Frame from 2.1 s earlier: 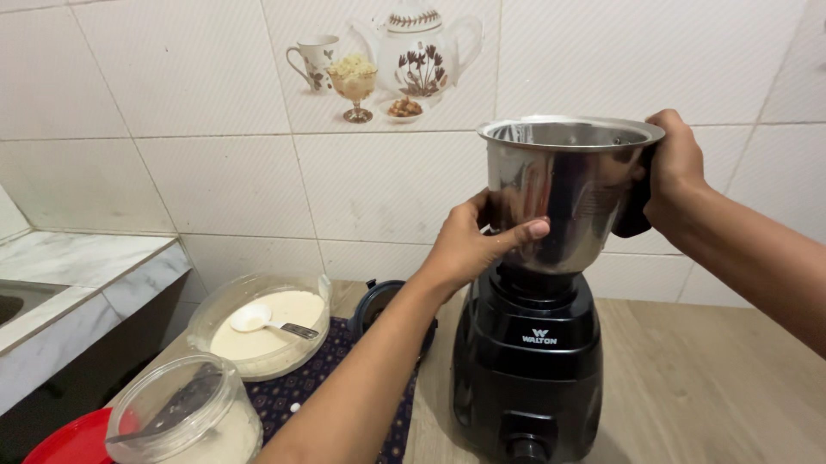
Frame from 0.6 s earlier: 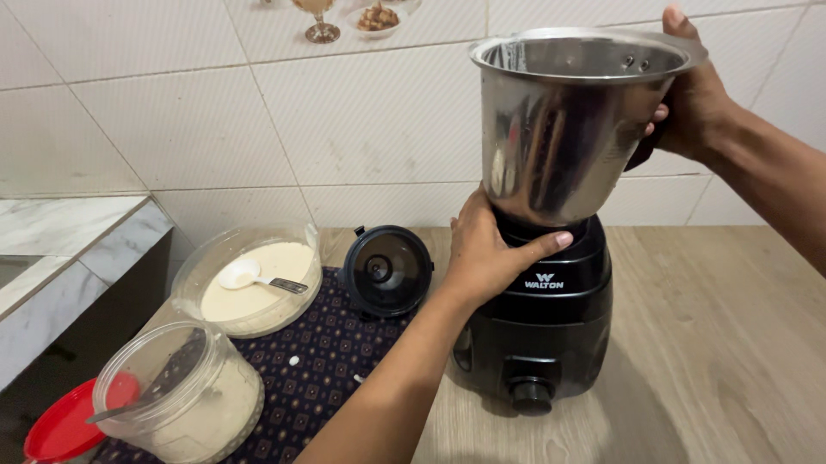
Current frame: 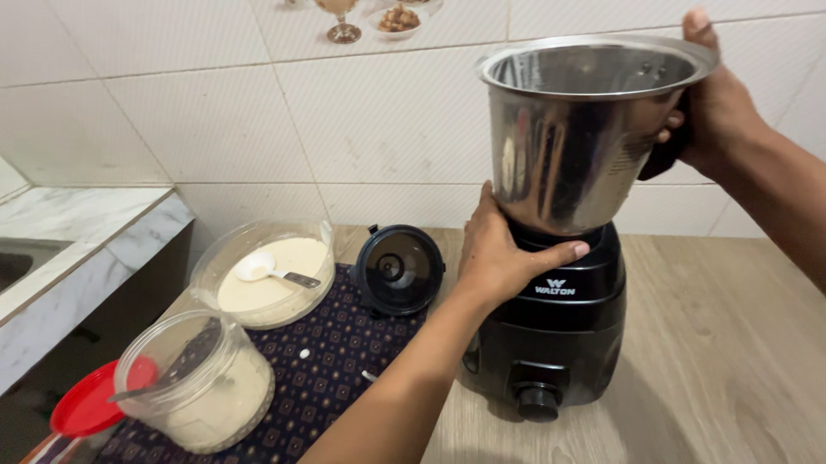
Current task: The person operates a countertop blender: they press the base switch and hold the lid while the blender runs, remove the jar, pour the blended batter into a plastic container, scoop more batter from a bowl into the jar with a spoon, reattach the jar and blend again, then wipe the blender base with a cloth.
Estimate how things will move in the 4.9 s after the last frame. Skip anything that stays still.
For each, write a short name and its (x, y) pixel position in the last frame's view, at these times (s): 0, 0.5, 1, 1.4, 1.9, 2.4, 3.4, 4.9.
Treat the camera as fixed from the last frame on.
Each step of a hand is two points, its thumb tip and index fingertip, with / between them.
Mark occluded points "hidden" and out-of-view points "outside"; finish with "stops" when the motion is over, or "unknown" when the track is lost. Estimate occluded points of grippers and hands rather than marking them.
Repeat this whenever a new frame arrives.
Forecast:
wide clear plastic batter bowl: (263, 275) (263, 275) (263, 275) (263, 275) (263, 275) (263, 275) (294, 278) (242, 219)
left hand: (583, 252)/(506, 186) (585, 244)/(497, 185) (585, 250)/(489, 187) (542, 251)/(470, 192) (343, 233)/(350, 227) (195, 241)/(200, 248) (255, 266)/(267, 278) (173, 227)/(226, 225)
right hand: (704, 13)/(658, 98) (727, 16)/(709, 105) (736, 24)/(709, 106) (724, 60)/(691, 110) (485, 236)/(500, 233) (292, 280)/(305, 267) (339, 278)/(344, 298) (330, 184)/(333, 194)

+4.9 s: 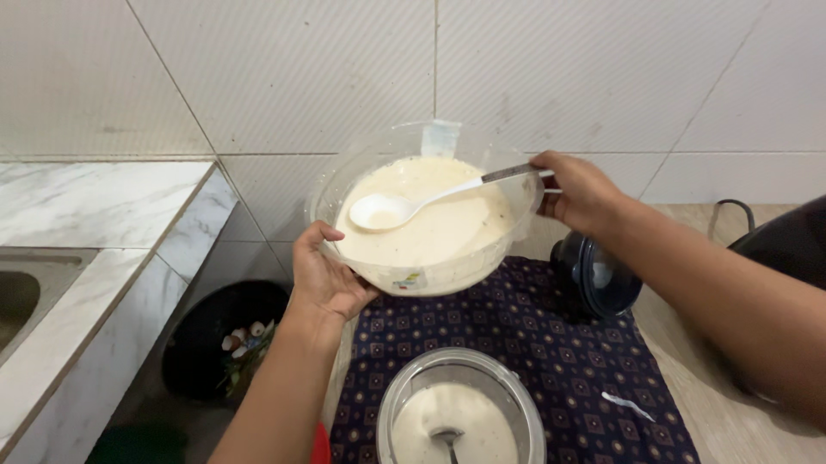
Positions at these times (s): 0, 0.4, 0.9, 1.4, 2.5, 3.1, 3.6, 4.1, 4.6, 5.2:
wide clear plastic batter bowl: (423, 210) (439, 200) (506, 211) (615, 225) (778, 351) (725, 307) (564, 222) (480, 204) (458, 241) (446, 251)
white ladle with patterned handle: (439, 196) (481, 159) (550, 134) (784, 150) (744, 212) (528, 136) stops
left hand: (338, 230)/(377, 217) (350, 218)/(389, 199) (410, 223)/(447, 198) (520, 237)/(534, 206) (692, 421)/(651, 312) (653, 431)/(600, 300) (494, 302)/(494, 225) (398, 243)/(423, 208) (379, 264)/(412, 250) (322, 261)/(386, 263)
right hand: (538, 156)/(523, 170) (600, 52)/(552, 91) (670, 94)/(630, 101) outside outside outside/(811, 199) (706, 195)/(657, 163) (606, 204)/(599, 180) (549, 274)/(564, 227) (533, 290)/(507, 257)

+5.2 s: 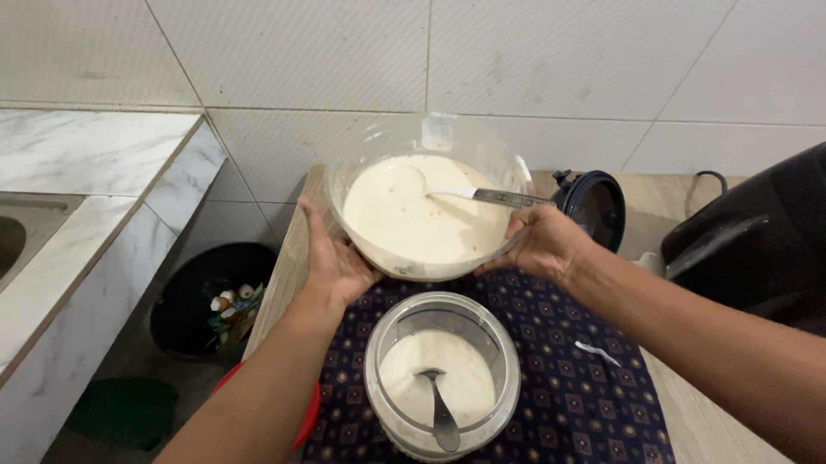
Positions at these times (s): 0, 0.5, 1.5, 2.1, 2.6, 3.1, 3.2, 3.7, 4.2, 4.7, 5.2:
wide clear plastic batter bowl: (426, 200) (426, 137) (773, 220) hidden hidden hidden hidden hidden hidden hidden (822, 178)
white ladle with patterned handle: (465, 193) (465, 193) (465, 193) outside outside outside outside outside outside outside hidden
left hand: (305, 207)/(369, 215) (346, 163)/(374, 153) unknown
right hand: (505, 233)/(484, 208) (563, 160)/(534, 136) outside outside outside outside outside unknown

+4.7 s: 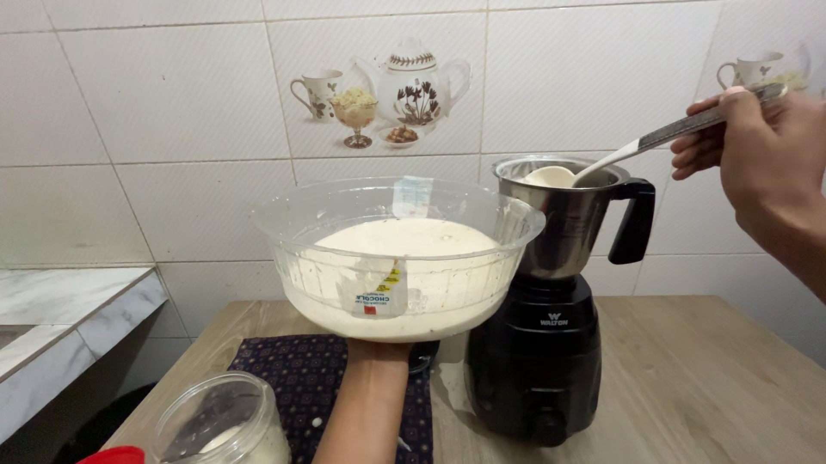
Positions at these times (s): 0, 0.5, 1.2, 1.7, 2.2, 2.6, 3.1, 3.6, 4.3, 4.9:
wide clear plastic batter bowl: hidden (380, 272) (383, 263) (371, 257) (368, 252) (364, 250) (386, 244) (402, 241) (394, 252) (382, 259)
white ladle with patterned handle: (632, 148) (631, 145) (561, 113) (500, 190) (483, 215) (476, 206) (491, 176) (548, 136) (649, 148) (639, 151)
right hand: (739, 97)/(695, 119) (754, 94)/(711, 118) (717, 92)/(677, 92) (592, 137)/(561, 157) (576, 179)/(541, 190) (583, 179)/(550, 183) (628, 138)/(592, 141) (708, 97)/(666, 108) (783, 118)/(748, 126) (768, 113)/(715, 141)

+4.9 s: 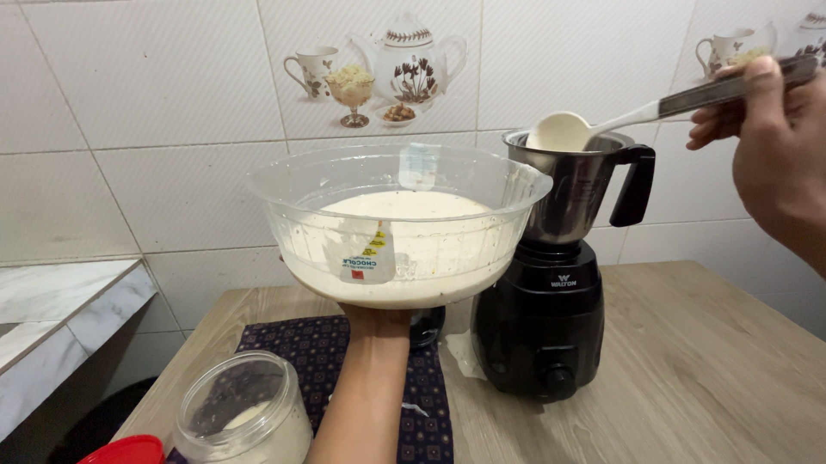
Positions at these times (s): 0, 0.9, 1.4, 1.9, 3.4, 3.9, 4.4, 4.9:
wide clear plastic batter bowl: (399, 228) (389, 230) (385, 231) (405, 209) (398, 220) (390, 221) (365, 230) (370, 246)
white ladle with patterned handle: (649, 111) (543, 121) (520, 182) (533, 126) (637, 125) (533, 109) (330, 340) (330, 340)
left hand: (307, 247)/(367, 197) (294, 249)/(362, 196) (281, 253)/(351, 194) (310, 220)/(361, 173) (308, 236)/(364, 187) (300, 236)/(356, 187) (285, 246)/(340, 197) (273, 268)/(315, 227)
right hand: (770, 70)/(716, 101) (671, 74)/(633, 92) (615, 135)/(578, 148) (684, 76)/(638, 87) (759, 102)/(726, 108) (677, 70)/(644, 89) (514, 156)/(510, 187) (472, 230)/(455, 227)

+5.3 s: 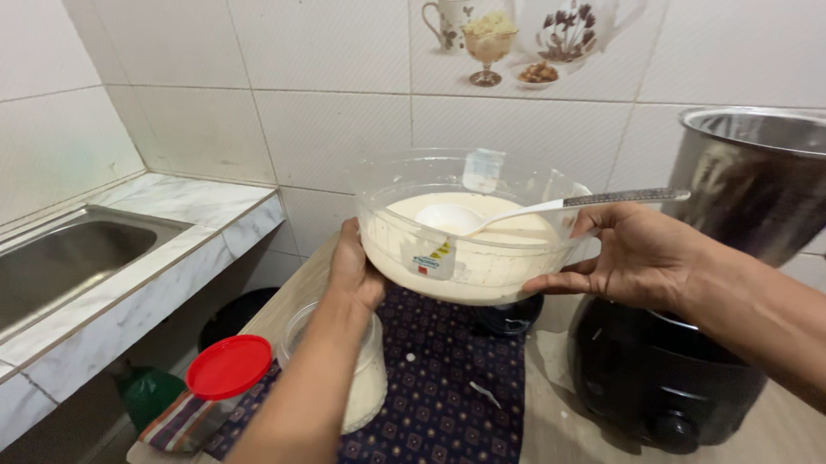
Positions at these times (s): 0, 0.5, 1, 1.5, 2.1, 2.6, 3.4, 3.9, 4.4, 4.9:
wide clear plastic batter bowl: (465, 228) (416, 220) (403, 258) (411, 295) (407, 298) (407, 298) (407, 298) (407, 298) hidden hidden
dark domed blender lid: (508, 316) (508, 316) (508, 316) (508, 316) (508, 316) (520, 298) (516, 177) (625, 37) outside outside
left hand: (360, 215)/(395, 208) (325, 157)/(356, 195) (331, 226)/(347, 235) (342, 263)/(353, 272) (322, 244)/(324, 246) (378, 216)/(386, 216) (459, 147)/(504, 222) (569, 16)/(586, 64) outside/(747, 60) outside/(738, 87)
right hand: (572, 239)/(559, 226) (470, 227)/(475, 224) (436, 264)/(434, 267) (442, 303)/(442, 305) (466, 314)/(463, 318) (533, 276)/(514, 260) (551, 135)/(539, 119) outside outside outside

